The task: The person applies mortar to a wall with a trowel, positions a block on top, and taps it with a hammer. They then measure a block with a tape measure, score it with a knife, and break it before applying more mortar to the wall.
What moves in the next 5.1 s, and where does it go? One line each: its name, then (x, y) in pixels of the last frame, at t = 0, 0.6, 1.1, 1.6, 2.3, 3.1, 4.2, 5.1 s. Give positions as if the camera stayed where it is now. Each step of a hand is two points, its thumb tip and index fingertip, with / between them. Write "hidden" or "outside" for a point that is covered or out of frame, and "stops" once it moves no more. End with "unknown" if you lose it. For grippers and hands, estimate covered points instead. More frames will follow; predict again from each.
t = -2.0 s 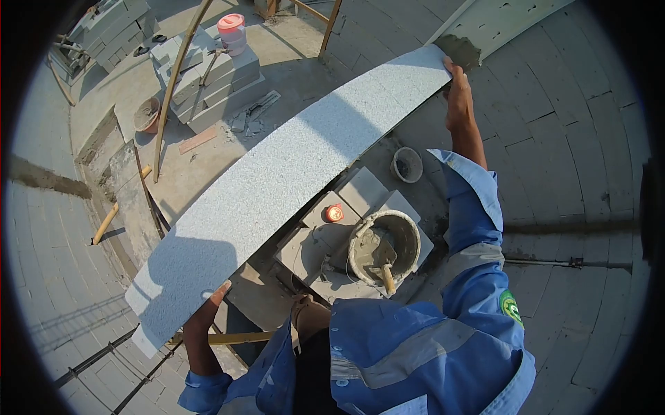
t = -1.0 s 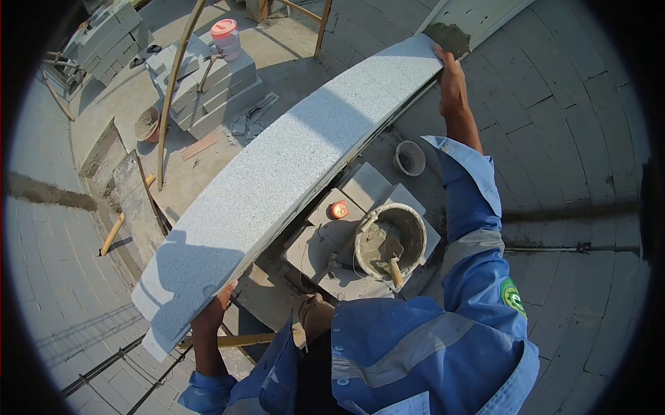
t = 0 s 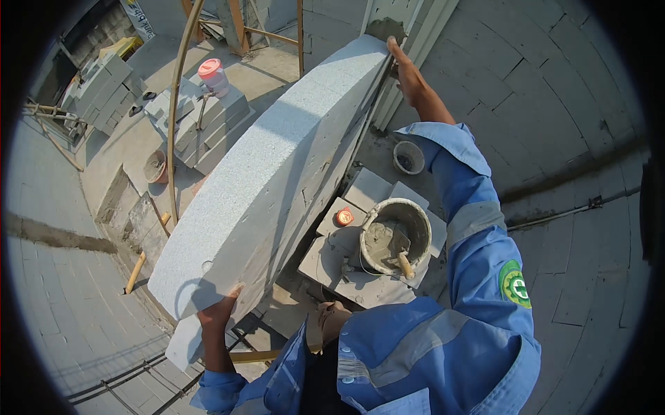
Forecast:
long light-grey concrete block: (265, 166) (241, 205) stops
claw hammer: hidden hidden (405, 273) (405, 273) (405, 273) (379, 285) (486, 29) (380, 121)
left hand: (239, 287)/(219, 279) (233, 292)/(207, 277) (234, 287)/(206, 278) (235, 287)/(208, 285) (233, 288)/(212, 282) (239, 290)/(204, 277) (239, 287)/(215, 273) (240, 287)/(214, 276)
right hand: (392, 42)/(390, 47) (390, 146)/(387, 156) (432, 220)/(427, 220) (440, 274)/(436, 275) (428, 312)/(429, 315) (379, 295)/(380, 281) (505, 73)/(444, 70) (399, 146)/(403, 153)

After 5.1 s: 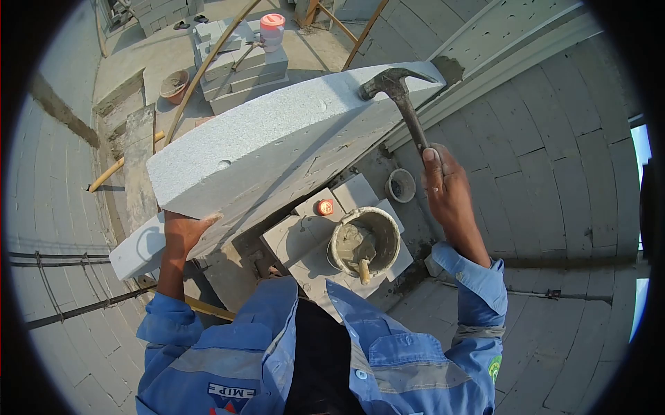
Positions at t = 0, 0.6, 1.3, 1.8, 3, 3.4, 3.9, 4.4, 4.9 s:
claw hammer: (416, 130) (484, 108) (496, 93) (469, 118) (489, 129) (494, 132) (491, 132) (499, 113) (407, 128)
left hand: (218, 218)/(197, 198) (216, 217)/(198, 198) (216, 225)/(208, 208) (212, 227)/(207, 211) (196, 179)/(178, 142) (190, 191)/(182, 160) (173, 213)/(166, 184) (202, 212)/(184, 184) (184, 208)/(164, 188)
right hand: (428, 150)/(424, 161) (489, 114)/(473, 123) (485, 91)/(479, 107) (460, 112)/(461, 129) (473, 114)/(472, 132) (475, 116)/(474, 133) (471, 116)/(470, 133) (484, 98)/(477, 111) (422, 145)/(427, 151)

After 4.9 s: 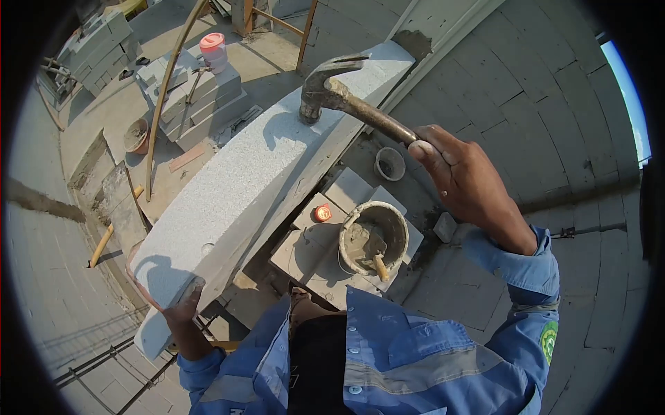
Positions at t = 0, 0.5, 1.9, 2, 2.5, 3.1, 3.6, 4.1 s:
claw hammer: (390, 127) (392, 186) (308, 180) (329, 175) (355, 303) (382, 294) stops
left hand: (186, 275)/(158, 262) (196, 270)/(157, 253) (222, 271)/(197, 253) (223, 271)/(198, 256) (215, 272)/(193, 263) (210, 268)/(185, 260) (216, 271)/(185, 259) (215, 276)/(196, 270)
right hand: (416, 150)/(421, 151) (412, 218)/(414, 211) (343, 211)/(352, 190) (358, 213)/(364, 193) (359, 313)/(367, 311) (371, 308)/(378, 313) (394, 275)/(393, 279) (372, 256)/(382, 255)

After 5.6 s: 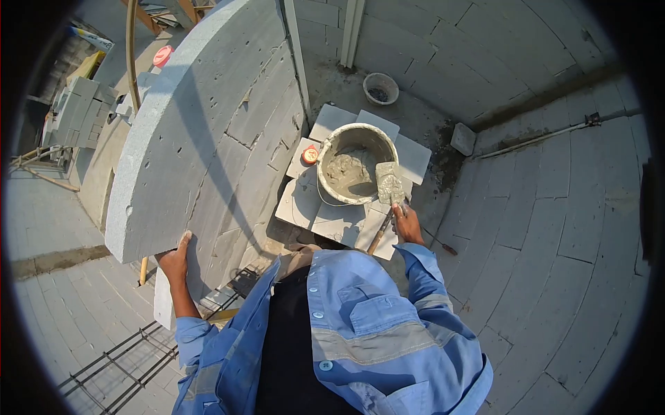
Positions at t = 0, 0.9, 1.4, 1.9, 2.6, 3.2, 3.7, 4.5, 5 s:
wooden-handled trowel: (392, 192) (392, 170) (422, 184) (407, 193) (395, 165) (370, 170) (430, 160) stops
left hand: (189, 235)/(168, 232) (187, 230)/(175, 245) (189, 233)/(170, 242) (188, 233)/(168, 242) (187, 233)/(164, 237) (190, 234)/(174, 247) (189, 234)/(167, 241) (325, 199)/(319, 193) (326, 175)/(334, 177)
right hand: (394, 205)/(394, 214) (409, 197)/(414, 188) (431, 212)/(433, 200) (410, 222)/(415, 215) (395, 207)/(396, 197) (372, 183)/(375, 178) (392, 205)/(395, 203) (399, 198)/(387, 201) (364, 175)/(368, 183)

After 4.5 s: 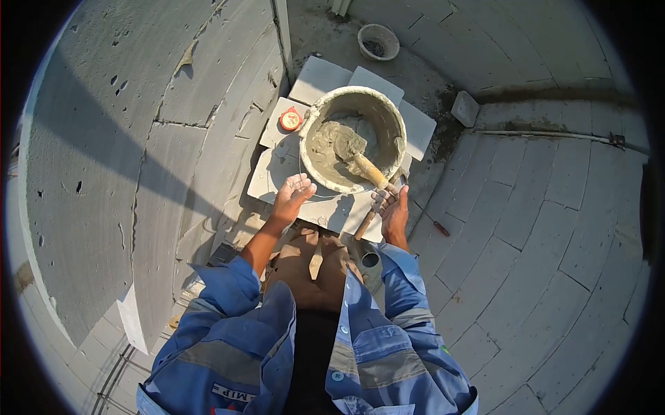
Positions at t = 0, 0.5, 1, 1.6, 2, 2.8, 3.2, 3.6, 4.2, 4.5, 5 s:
mortar bucket with wire handle: (353, 139) (367, 145) (427, 217) (447, 159) (431, 126) stops
mortar-stained light-grey concrete block: (332, 202) (332, 202) (332, 202) (332, 202) (343, 153) (355, 163) (333, 176) (324, 171) (320, 165) stops
red tape measure: (290, 120) (290, 120) (290, 120) (290, 120) (290, 120) (290, 120) (290, 120) (285, 123) (282, 228) (251, 237) (245, 233)
left hand: (310, 190)/(302, 177) (314, 169)/(324, 165) (275, 216)/(270, 219) (293, 204)/(287, 206) (295, 207)/(290, 207) unknown
right hand: (403, 189)/(387, 187) (369, 172)/(372, 180) (469, 217)/(460, 234) (486, 173)/(479, 181) (448, 133)/(450, 133) (366, 81)/(387, 79) (347, 104)/(370, 96) (285, 135)/(285, 113) (291, 226)/(286, 215) (290, 184)/(290, 175) (299, 152)/(303, 147)

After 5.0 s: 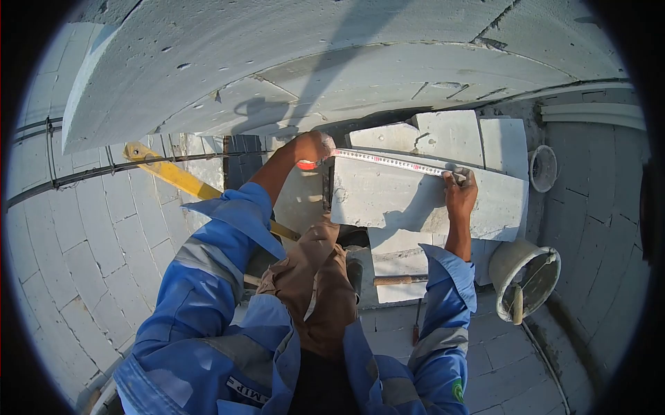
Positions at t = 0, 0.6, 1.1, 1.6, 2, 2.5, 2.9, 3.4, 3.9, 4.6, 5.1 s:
red tape measure: (306, 162) (305, 161) (306, 156) (307, 153) (306, 153) (307, 155) (306, 173) (302, 225) (318, 280) (470, 135) (466, 146)
left hand: (328, 152)/(331, 155) (327, 151)/(329, 155) (328, 154)/(330, 156) (329, 155)/(332, 156) (329, 154)/(332, 156) (329, 155)/(332, 157) (326, 173)/(329, 173) (317, 227)/(321, 226) (332, 287)/(333, 277) (473, 158)/(482, 133) (406, 156)/(406, 128)
right hand: (446, 172)/(452, 172) (447, 183)/(451, 163) (450, 178)/(454, 163) (449, 176)/(453, 165) (449, 174)/(453, 168) (447, 178)/(453, 173) (443, 194)/(450, 186) (427, 251)/(431, 250) (417, 300)/(421, 298) (414, 335)/(421, 331) (411, 326)/(412, 328)

